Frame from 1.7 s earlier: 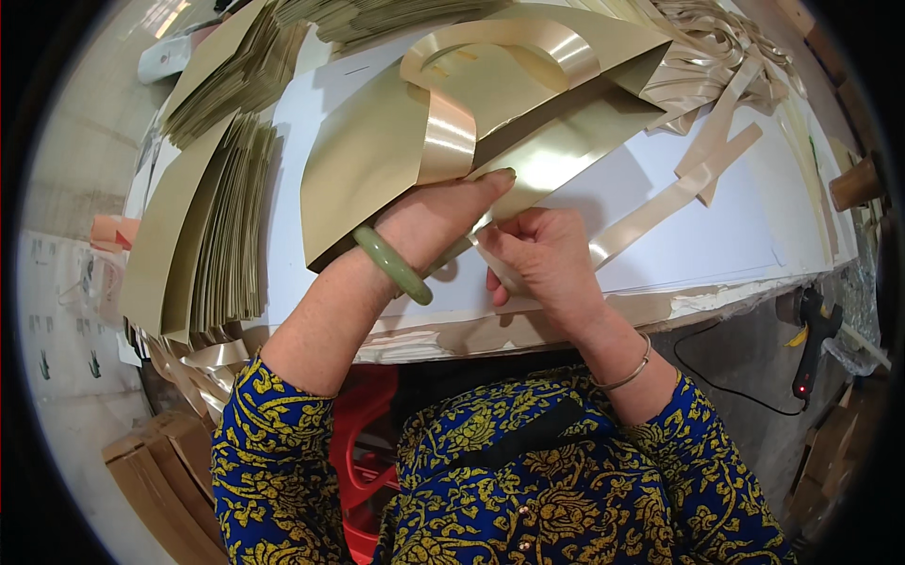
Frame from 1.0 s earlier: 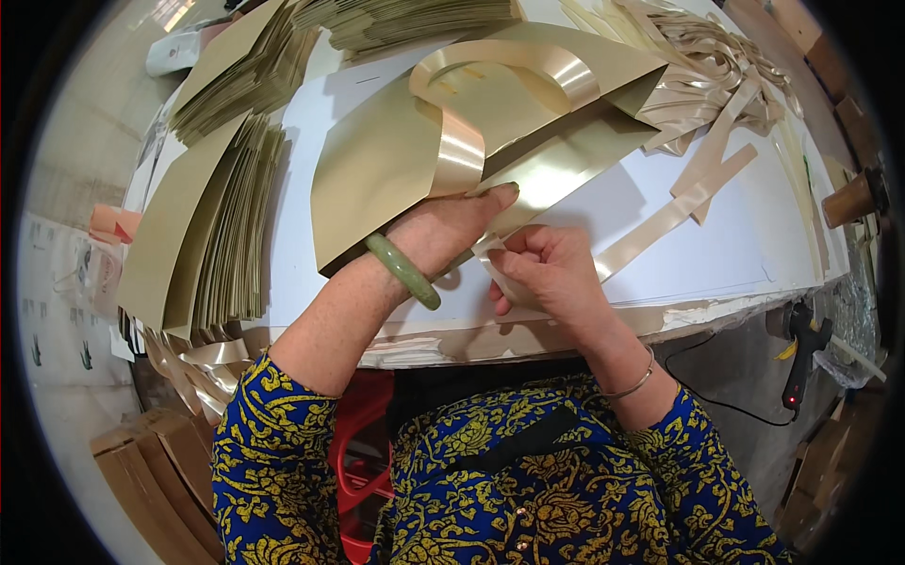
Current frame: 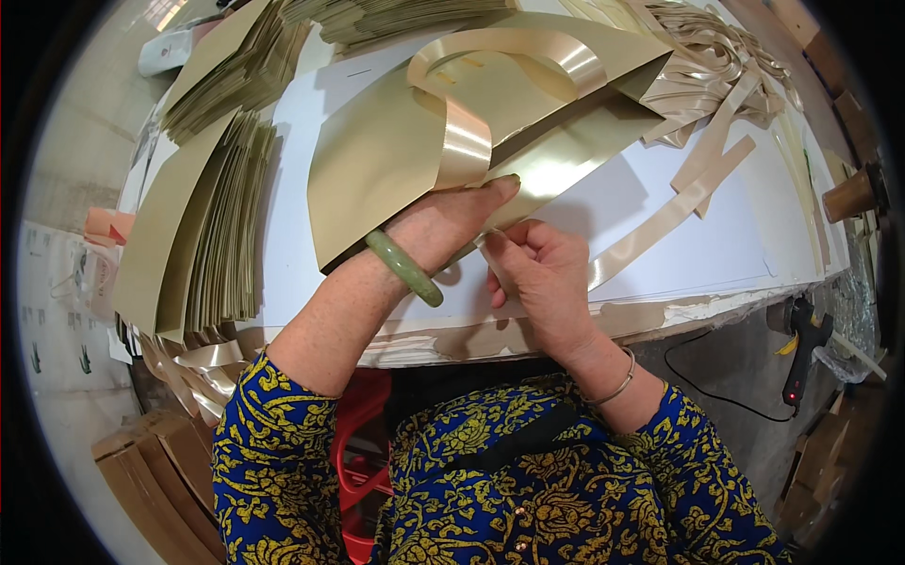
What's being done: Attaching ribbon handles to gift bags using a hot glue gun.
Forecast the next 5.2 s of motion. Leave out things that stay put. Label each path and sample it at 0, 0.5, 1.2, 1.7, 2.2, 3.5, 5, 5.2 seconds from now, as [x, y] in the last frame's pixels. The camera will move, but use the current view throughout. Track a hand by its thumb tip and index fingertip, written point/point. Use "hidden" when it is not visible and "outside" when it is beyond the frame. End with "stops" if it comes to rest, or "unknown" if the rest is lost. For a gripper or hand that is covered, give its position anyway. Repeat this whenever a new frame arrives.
gold paper gift bag: [470, 127] [471, 128] [470, 121] [467, 124] [453, 119] [455, 120] [447, 143] [445, 145]
champagne satin ribbon strip: [619, 254] [622, 249] [627, 247] [622, 245] [633, 321] [704, 337] [567, 385] [551, 360]
left hand: [512, 186]/[495, 209] [520, 188]/[499, 211] [506, 186]/[487, 199] [507, 201]/[476, 201] [496, 189]/[472, 175] [500, 172]/[464, 148] [477, 199]/[469, 172] [530, 279]/[537, 231]
right hand: [489, 233]/[484, 258] [488, 232]/[489, 255] [482, 244]/[478, 255] [484, 237]/[471, 242] [535, 403]/[556, 408] unknown

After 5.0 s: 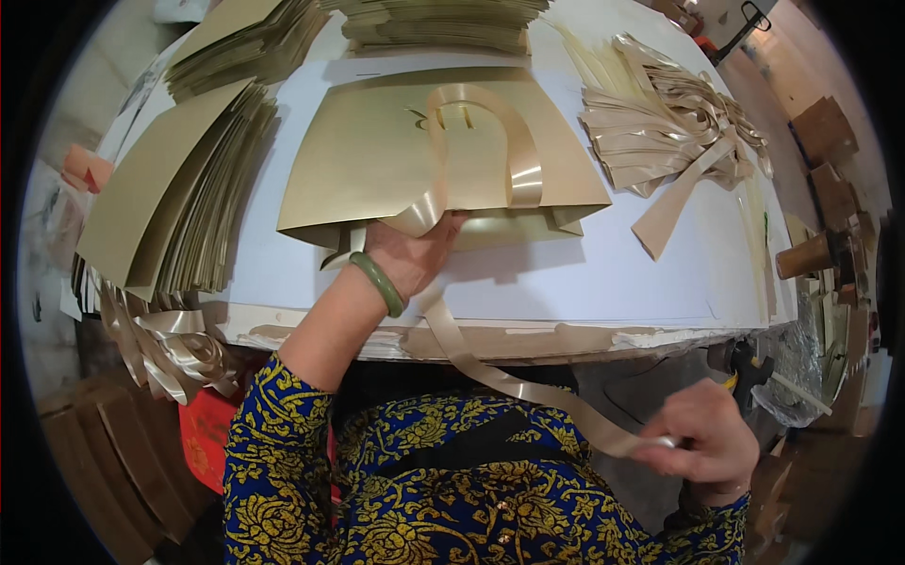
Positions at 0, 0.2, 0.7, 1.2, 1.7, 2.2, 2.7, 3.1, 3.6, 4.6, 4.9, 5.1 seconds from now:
champagne satin ribbon strip: [523, 390] [509, 368] [521, 354] [476, 383] [473, 384] [471, 384] [471, 382] [472, 381] [468, 377] [468, 384] stops
left hand: [458, 214]/[456, 189] [498, 293]/[510, 251] [505, 361]/[505, 354] [485, 249]/[475, 226] [518, 233]/[498, 227] [523, 185]/[516, 174] [522, 192]/[517, 173] [519, 204]/[512, 179] [528, 211]/[511, 181] [505, 174]/[490, 143] [498, 162]/[483, 140] [501, 174]/[497, 154]
right hand: [635, 460]/[647, 450] [575, 391]/[587, 382] [555, 353]/[557, 349] [565, 270]/[553, 280] [536, 255]/[532, 265] [527, 247]/[515, 250] [516, 239]/[505, 239] [515, 242]/[501, 242] [509, 238]/[496, 239] [555, 245]/[557, 218] [533, 222]/[527, 190] [542, 228]/[530, 201]

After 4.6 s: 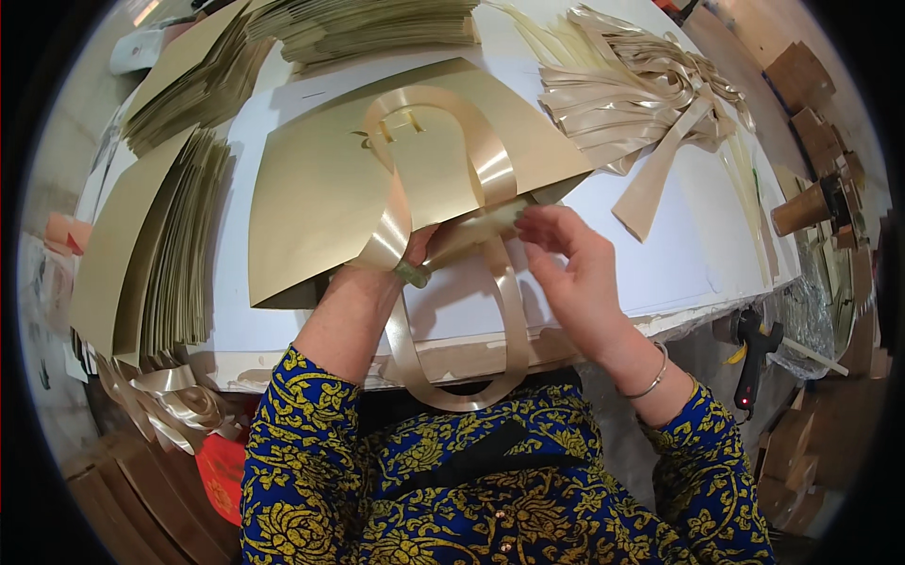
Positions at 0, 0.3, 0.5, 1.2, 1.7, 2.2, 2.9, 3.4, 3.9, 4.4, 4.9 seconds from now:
champagne satin ribbon strip: [460, 401] [461, 404] [462, 404] [475, 402] [479, 404] [471, 405] [474, 397] [474, 393] [481, 392] [482, 394] [480, 400]
left hand: [465, 176]/[446, 145] [457, 164]/[439, 143] [463, 176]/[457, 155] [464, 223]/[450, 212] [460, 255]/[446, 236] [467, 212]/[465, 196] [462, 244]/[446, 226] [472, 278]/[444, 232] [483, 292]/[445, 244] [495, 292]/[477, 231] [473, 277]/[485, 225]
right hand: [529, 245]/[528, 214] [504, 222]/[492, 189] [514, 227]/[497, 200] [520, 228]/[526, 221] [544, 215]/[542, 213] [545, 216]/[539, 206] [546, 214]/[540, 215] [567, 191]/[558, 190] [571, 193]/[577, 181] [569, 205]/[557, 186] [547, 263]/[533, 249]

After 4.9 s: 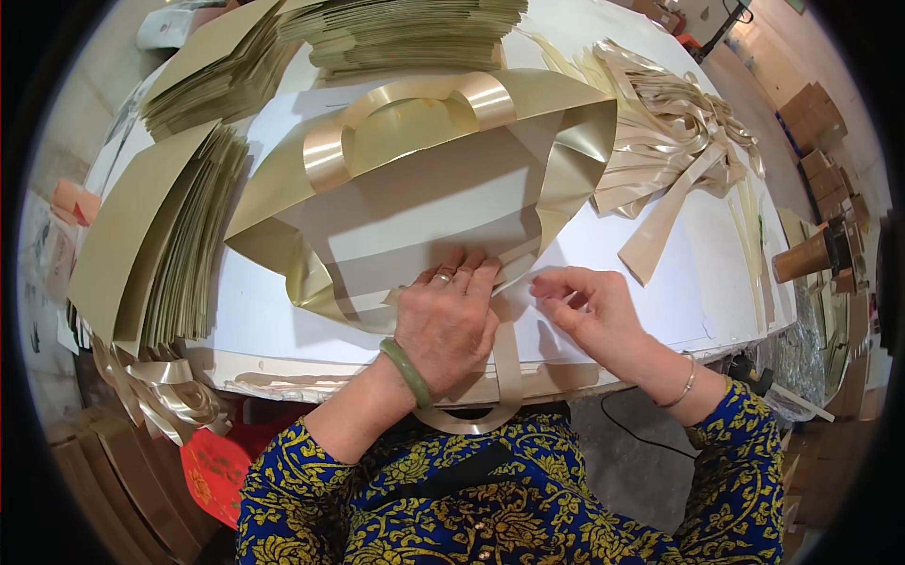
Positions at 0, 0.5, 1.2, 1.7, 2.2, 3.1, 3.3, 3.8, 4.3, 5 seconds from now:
gold paper gift bag: [421, 191] [418, 191] [423, 200] [426, 200] [421, 203] [421, 214] [415, 214] [416, 208] [412, 208] [427, 201]
champagne satin ribbon strip: [472, 425] [474, 423] [493, 411] [490, 413] [496, 412] [455, 427] [455, 427] [454, 430] [459, 428] [470, 425]
left hand: [477, 306]/[494, 258] [479, 306]/[493, 253] [496, 318]/[499, 265] [501, 317]/[500, 267] [501, 331]/[496, 278] [388, 354]/[391, 331] [384, 345]/[389, 321] [389, 349]/[384, 323] [389, 348]/[383, 323] [402, 350]/[402, 332]
right hand: [549, 300]/[537, 284] [501, 286]/[487, 284] [519, 288]/[498, 289] [522, 290]/[502, 291] [538, 308]/[509, 267] [514, 354]/[472, 329] [467, 378]/[450, 341] [425, 325]/[411, 310] [424, 326]/[407, 313] [451, 340]/[418, 298]

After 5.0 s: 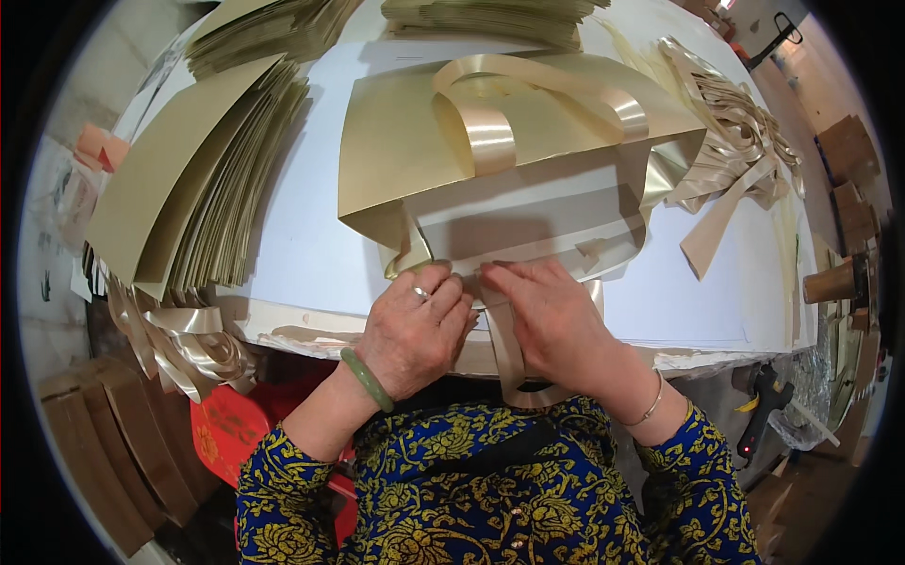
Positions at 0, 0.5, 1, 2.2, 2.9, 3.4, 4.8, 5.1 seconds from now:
black and yellow hot glue gun: [766, 398] [766, 398] [766, 398] [766, 398] [764, 398] [769, 373] [686, 329] [678, 334]
left hand: [464, 315]/[469, 295] [506, 259]/[538, 228] [573, 277]/[570, 249] [568, 276]/[579, 257] [576, 245]/[576, 246] [573, 235]/[573, 237] [560, 288]/[576, 265] [459, 302]/[475, 283]
right hand: [519, 308]/[495, 260] [512, 347]/[499, 305] [622, 344]/[618, 311] [743, 379]/[751, 354] [747, 422]/[756, 411] [747, 424]/[749, 378] [653, 393]/[654, 346] [646, 400]/[649, 349]

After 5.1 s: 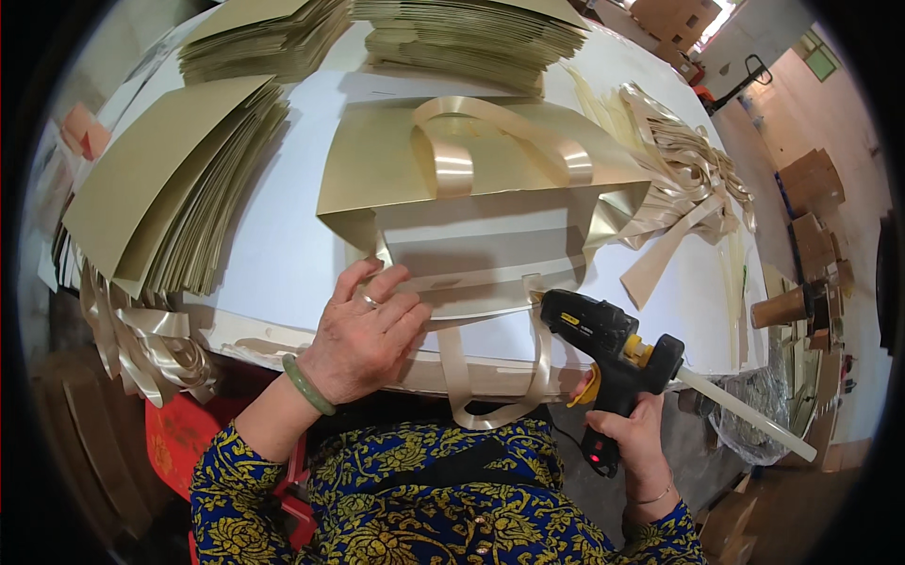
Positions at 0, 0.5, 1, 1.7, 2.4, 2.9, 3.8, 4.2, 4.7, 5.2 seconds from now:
black and yellow hot glue gun: [615, 356] [540, 356] [548, 373] [577, 338] [561, 339] [529, 303] [558, 289] [605, 299] [527, 292] [572, 290]
left hand: [412, 325]/[427, 307] [416, 331]/[422, 319] [420, 327]/[433, 281] [426, 327]/[438, 308] [421, 340]/[444, 314] stops
right hand: [588, 418]/[590, 372] [528, 424]/[520, 376] [533, 435]/[533, 386] [561, 413]/[555, 361] [556, 413]/[546, 364] [524, 385]/[512, 335] [552, 359]/[551, 318] [592, 359]/[599, 330] [525, 366]/[519, 323] [568, 361]/[570, 315]

